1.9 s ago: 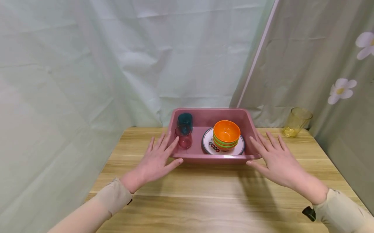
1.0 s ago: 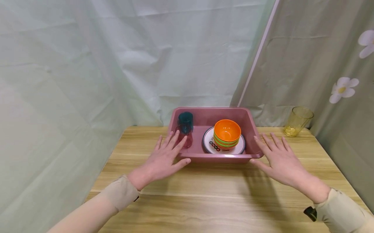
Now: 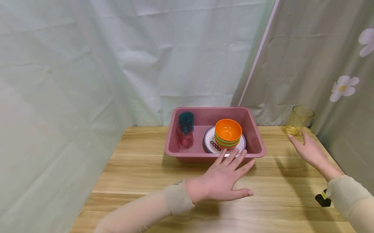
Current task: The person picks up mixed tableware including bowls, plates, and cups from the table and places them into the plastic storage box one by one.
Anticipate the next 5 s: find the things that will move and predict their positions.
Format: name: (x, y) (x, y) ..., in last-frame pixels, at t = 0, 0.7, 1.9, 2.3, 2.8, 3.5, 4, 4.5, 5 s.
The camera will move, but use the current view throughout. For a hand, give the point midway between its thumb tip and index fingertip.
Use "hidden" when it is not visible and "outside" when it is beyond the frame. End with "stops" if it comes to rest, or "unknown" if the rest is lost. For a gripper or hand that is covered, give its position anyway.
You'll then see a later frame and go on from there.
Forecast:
yellow translucent cup: (298, 120) (298, 120) (297, 120) (296, 123) (296, 129) (295, 137) (295, 142) stops
right hand: (292, 132) (307, 123) (300, 117) (299, 121) (297, 128) (296, 137) (291, 143) (287, 148) (284, 153)

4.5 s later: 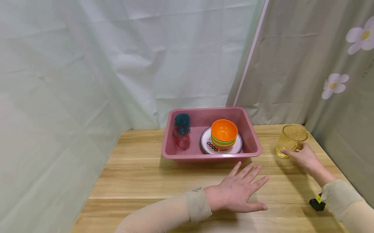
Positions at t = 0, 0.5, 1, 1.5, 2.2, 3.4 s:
yellow translucent cup: (290, 141) (290, 142) (290, 141) (291, 141) (299, 133) hidden
right hand: (282, 146) (280, 151) (278, 149) (281, 148) (288, 140) unknown

